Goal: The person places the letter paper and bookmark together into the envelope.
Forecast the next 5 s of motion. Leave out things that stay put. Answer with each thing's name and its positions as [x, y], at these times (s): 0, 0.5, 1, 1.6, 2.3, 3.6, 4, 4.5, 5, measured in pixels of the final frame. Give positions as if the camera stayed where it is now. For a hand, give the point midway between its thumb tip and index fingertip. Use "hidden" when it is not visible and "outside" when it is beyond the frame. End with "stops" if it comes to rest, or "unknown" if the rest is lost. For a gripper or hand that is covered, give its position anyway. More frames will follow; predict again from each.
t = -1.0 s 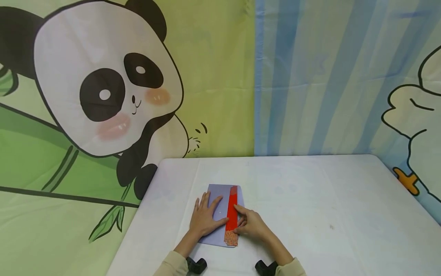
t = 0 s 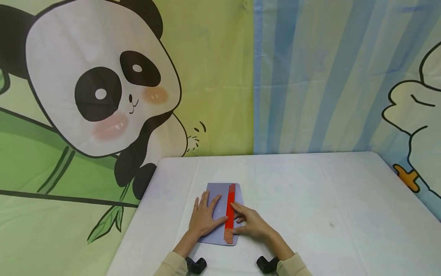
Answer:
red letter paper with patterned bookmark: [230, 214] [229, 213] [228, 213] [228, 212] [228, 212] [228, 205] [229, 203] stops
right hand: [230, 218] [226, 219] [225, 220] [225, 218] [225, 217] [228, 209] [226, 212] stops

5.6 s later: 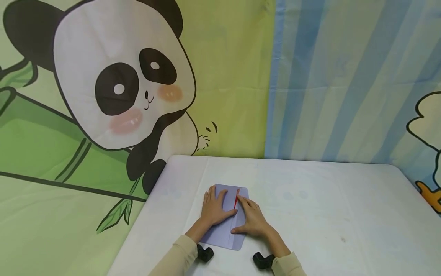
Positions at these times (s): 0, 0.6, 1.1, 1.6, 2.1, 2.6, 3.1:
red letter paper with patterned bookmark: [236, 202] [238, 197] [237, 195] [240, 192] [241, 191] [240, 190] hidden
left hand: [229, 201] [231, 194] [230, 194] [233, 191] stops

